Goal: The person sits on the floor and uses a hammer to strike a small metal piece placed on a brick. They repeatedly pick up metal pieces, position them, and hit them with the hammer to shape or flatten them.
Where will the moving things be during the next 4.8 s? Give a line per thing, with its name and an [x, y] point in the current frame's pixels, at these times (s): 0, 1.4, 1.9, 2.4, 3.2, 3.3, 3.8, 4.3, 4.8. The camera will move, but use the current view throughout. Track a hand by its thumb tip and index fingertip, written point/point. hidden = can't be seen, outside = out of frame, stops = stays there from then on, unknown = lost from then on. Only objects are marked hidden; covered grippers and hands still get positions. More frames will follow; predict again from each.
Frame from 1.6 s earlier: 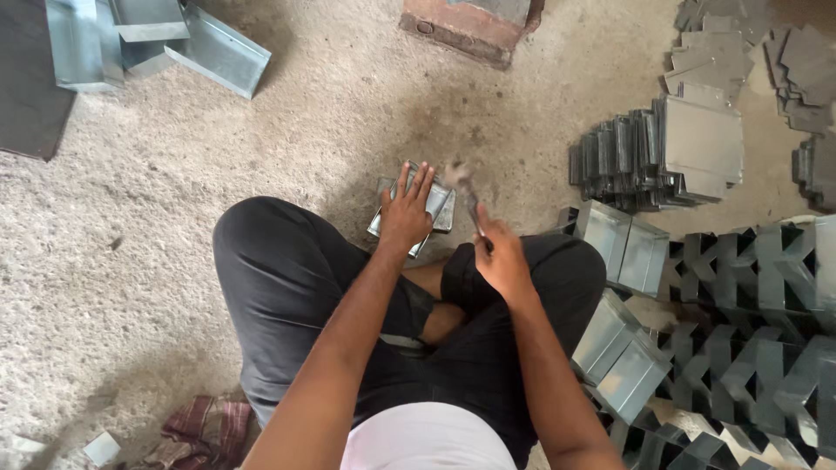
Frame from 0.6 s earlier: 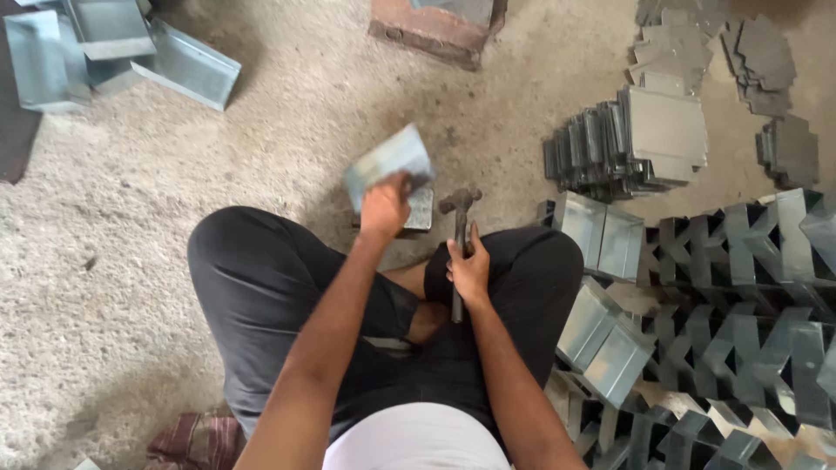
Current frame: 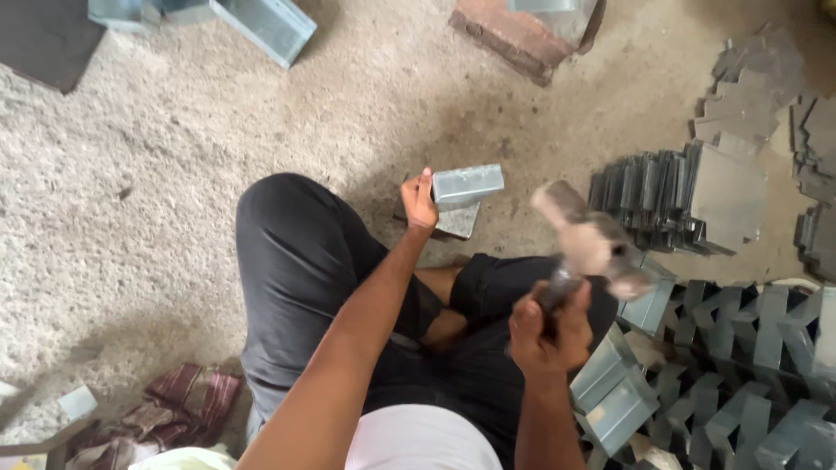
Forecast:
ball-peen hammer: [572, 268] [495, 238] [494, 241] [517, 227] [510, 231] [531, 247] [529, 222] [522, 231] [591, 230]
folded sheet-metal tray: [465, 185] [428, 185] [413, 214] [426, 224] [433, 212] [445, 207] [441, 198] [441, 202] [470, 181]
left hand: [425, 171]/[430, 193] [442, 200]/[449, 184] [447, 212]/[447, 193] [426, 198]/[449, 191] [438, 194]/[456, 184] [449, 193]/[468, 179] [455, 195]/[459, 188] [458, 194]/[461, 186] [439, 194]/[446, 173]
right hand: [531, 303]/[579, 281] [477, 259]/[501, 239] [475, 260]/[500, 240] [504, 264]/[522, 238] [502, 274]/[519, 244] [514, 276]/[534, 249] [523, 250]/[536, 225] [511, 253]/[533, 222] [546, 288]/[593, 253]

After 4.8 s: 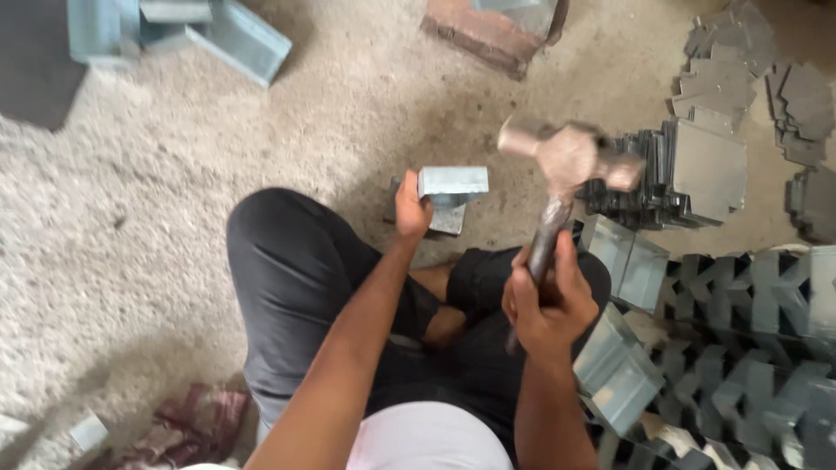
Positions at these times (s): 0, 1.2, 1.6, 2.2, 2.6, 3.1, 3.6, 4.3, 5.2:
ball-peen hammer: [555, 215] [459, 205] [509, 220] [526, 207] [533, 224] [501, 226] [486, 241] [505, 250] [611, 252]
folded sheet-metal tray: [452, 184] [455, 191] [425, 206] [420, 215] [420, 206] [414, 220] [429, 168] [460, 196] [422, 202]
left hand: [423, 199]/[427, 178] [424, 201]/[427, 185] [404, 199]/[401, 165] [401, 196]/[409, 168] [409, 184]/[413, 152] [400, 195]/[408, 166] [439, 198]/[438, 178] [426, 194]/[427, 207] [452, 189]/[438, 199]
right hand: [519, 277]/[559, 237] [459, 249]/[468, 208] [495, 257]/[514, 230] [514, 243]/[539, 210] [513, 262]/[540, 237] [488, 258]/[509, 233] [475, 266]/[494, 241] [494, 285]/[512, 257] [566, 294]/[621, 271]

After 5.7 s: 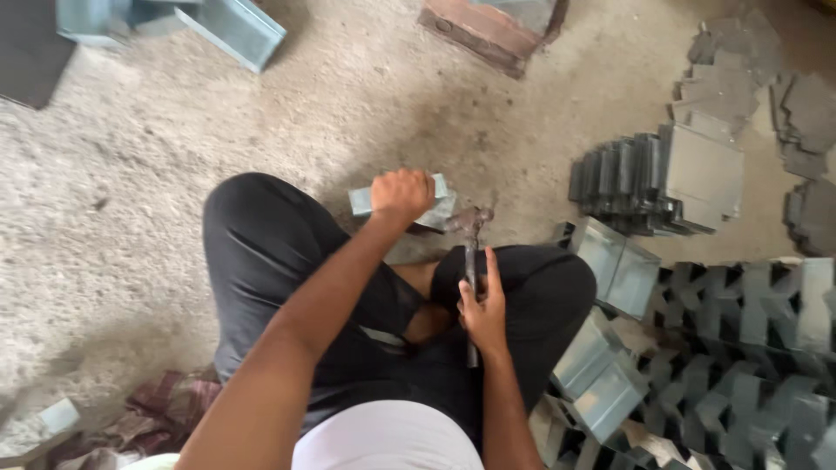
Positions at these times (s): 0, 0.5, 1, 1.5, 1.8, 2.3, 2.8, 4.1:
ball-peen hammer: [472, 251] [483, 237] [459, 230] [490, 240] [468, 238] [485, 255] [494, 257] [466, 256]
folded sheet-metal tray: [398, 193] [407, 196] [460, 188] [412, 190] [417, 196] hidden hidden [78, 33]
folded sheet-metal tray: [583, 354] [583, 354] [583, 354] [583, 354] [583, 354] [583, 354] [621, 363] [414, 220]
left hand: [433, 182]/[422, 192] [431, 174]/[420, 185] [424, 189]/[424, 177] [438, 199]/[435, 177] [394, 200]/[382, 187] [285, 123]/[282, 96] [395, 155]/[396, 154] [406, 205]/[412, 177]
right hand: [466, 286]/[493, 251] [469, 269]/[493, 235] [465, 282]/[477, 246] [468, 255]/[494, 227] [455, 262]/[471, 233] [489, 271]/[501, 248] [599, 354]/[595, 357] [460, 254]/[458, 247]

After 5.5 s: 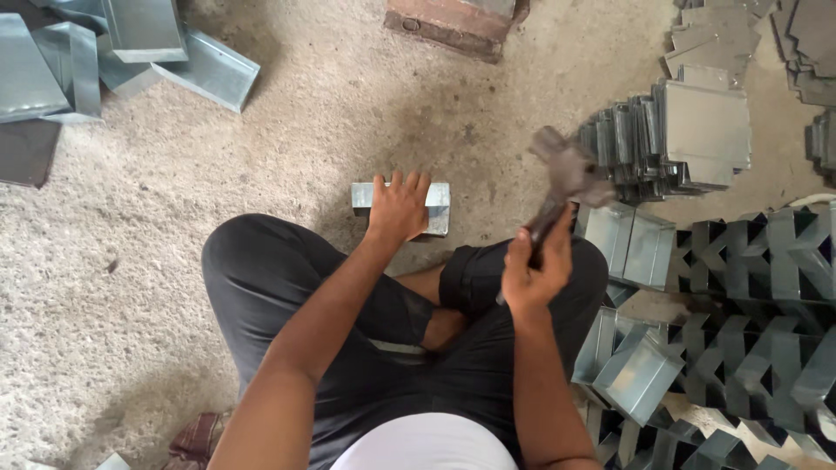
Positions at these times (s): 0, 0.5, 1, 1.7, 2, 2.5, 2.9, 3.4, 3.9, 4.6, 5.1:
ball-peen hammer: [551, 211] [483, 207] [494, 227] [428, 202] [439, 186] [443, 197] [438, 197] [488, 213] [484, 196] [463, 226] [495, 226]
folded sheet-metal tray: [401, 200] [400, 202] [439, 182] [439, 181] [439, 177] [440, 180] [435, 174] [401, 198] [401, 202] [396, 183] [401, 205]
left hand: [419, 205]/[422, 179] [417, 195]/[419, 185] [417, 203]/[404, 178] [413, 201]/[408, 182] [412, 198]/[405, 187] [409, 198]/[405, 182] [407, 195]/[404, 182] [406, 195]/[409, 175] [414, 189]/[415, 180] [422, 213]/[409, 203] [426, 177]/[413, 191]
right hand: [525, 233]/[565, 206] [477, 232]/[494, 199] [476, 276]/[503, 229] [425, 239]/[422, 197] [436, 229]/[441, 191] [438, 232]/[441, 192] [442, 237]/[441, 195] [478, 233]/[492, 195] [480, 216]/[493, 184] [460, 245]/[473, 214] [481, 246]/[506, 218]

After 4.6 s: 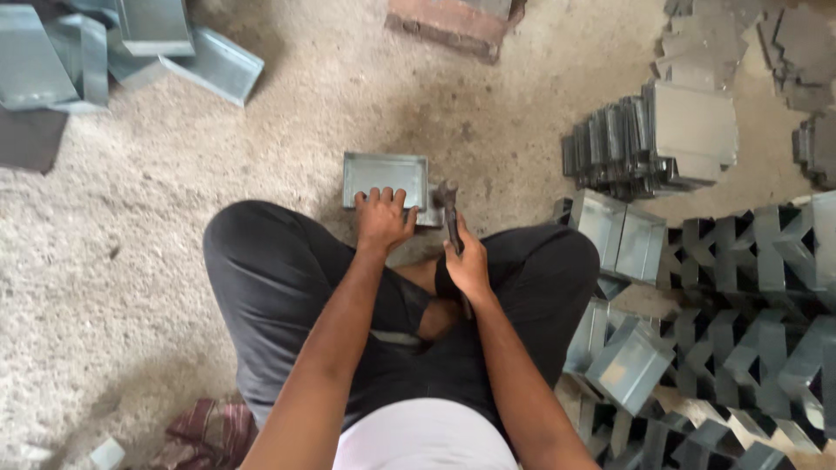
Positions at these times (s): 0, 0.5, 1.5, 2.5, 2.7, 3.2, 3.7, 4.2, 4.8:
ball-peen hammer: [452, 223] [479, 220] [466, 226] [477, 211] [468, 212] [461, 239] [467, 235] [439, 233] [425, 229]
folded sheet-metal tray: [385, 181] [390, 203] [428, 182] [377, 189] [377, 193] [389, 198] [387, 201] [412, 182] [409, 186]
left hand: [411, 211]/[398, 201] [414, 175]/[402, 189] [398, 184]/[390, 173] [403, 168]/[398, 182] [403, 174]/[390, 189] [417, 194]/[404, 200] [355, 199]/[333, 173] [439, 172]/[445, 153] [439, 160]/[437, 153]
right hand: [448, 241]/[461, 211] [466, 238]/[489, 211] [456, 256]/[471, 230] [472, 247]/[488, 216] [461, 246]/[476, 215] [453, 254]/[468, 223] [455, 255]/[472, 226] [435, 255]/[446, 224] [429, 251]/[430, 218]

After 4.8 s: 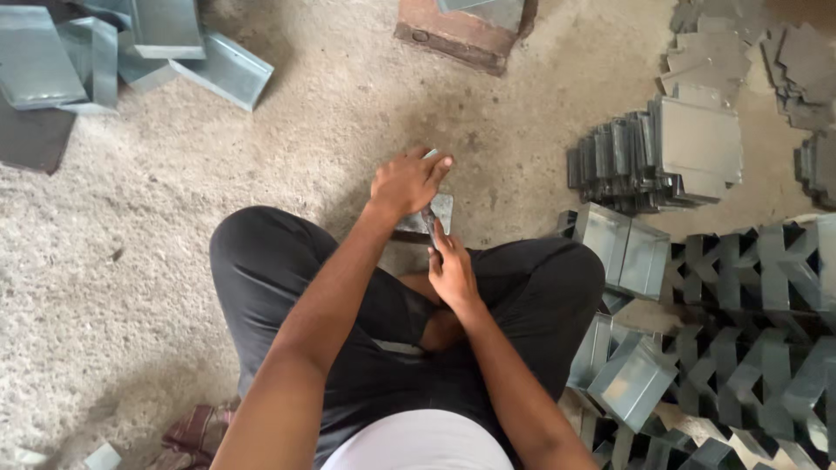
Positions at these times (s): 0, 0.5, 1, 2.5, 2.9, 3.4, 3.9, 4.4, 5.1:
ball-peen hammer: [431, 223] [418, 233] [481, 228] [490, 202] [473, 186] [466, 232] [408, 185] [415, 188] [517, 186]
folded sheet-metal tray: [417, 180] [411, 181] [414, 185] [398, 181] [396, 183] [423, 162] [435, 168] [438, 170] [394, 184]
left hand: [449, 154]/[446, 147] [409, 175]/[426, 146] [390, 201]/[384, 185] [417, 182]/[420, 167] [415, 181]/[416, 170] [408, 177]/[408, 152] [408, 185]/[405, 164] [407, 186]/[401, 165] [420, 168]/[421, 160]
right hand: [434, 245]/[436, 212] [425, 262]/[428, 230] [468, 245]/[487, 222] [477, 232]/[494, 207] [474, 217]/[476, 183] [457, 264]/[473, 229] [417, 224]/[411, 176] [424, 223]/[423, 183] [502, 222]/[524, 188]

